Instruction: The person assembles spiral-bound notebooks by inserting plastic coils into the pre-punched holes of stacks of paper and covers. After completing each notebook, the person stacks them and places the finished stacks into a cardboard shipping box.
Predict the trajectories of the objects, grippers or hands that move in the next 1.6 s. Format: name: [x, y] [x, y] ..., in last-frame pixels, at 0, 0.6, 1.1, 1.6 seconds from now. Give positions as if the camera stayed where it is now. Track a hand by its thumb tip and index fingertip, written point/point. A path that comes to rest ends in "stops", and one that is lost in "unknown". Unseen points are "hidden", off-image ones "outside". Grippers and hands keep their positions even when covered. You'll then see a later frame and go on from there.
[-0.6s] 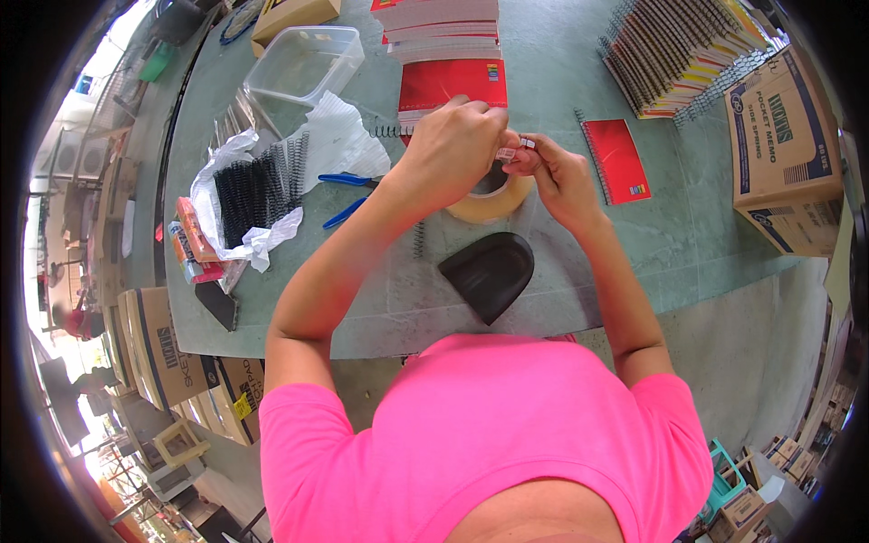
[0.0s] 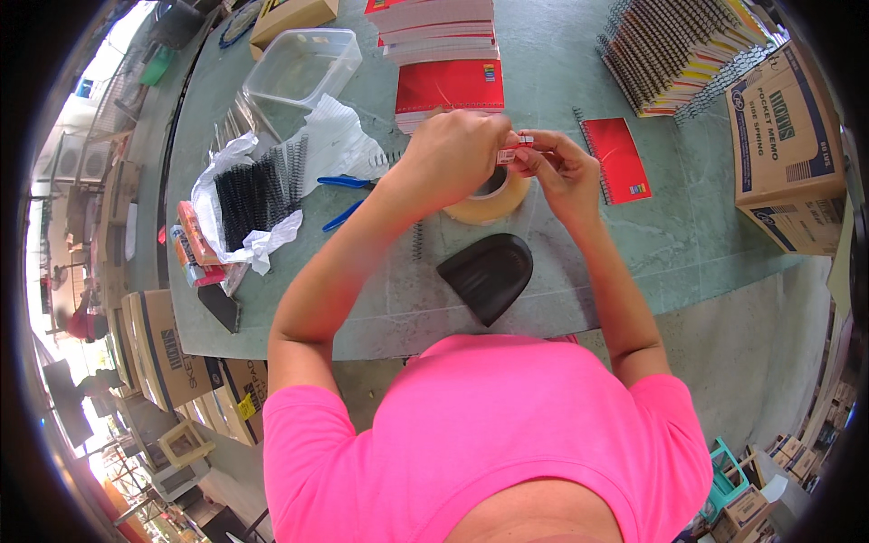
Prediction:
red spiral-bound notebook: [472, 152] [464, 138] [465, 152] [620, 127]
left hand: [503, 149]/[499, 140] [516, 147]/[522, 125] [511, 139]/[516, 118] [560, 202]/[561, 154]
right hand: [522, 151]/[518, 133] [521, 152]/[522, 140] [527, 150]/[529, 138] [636, 130]/[632, 118]

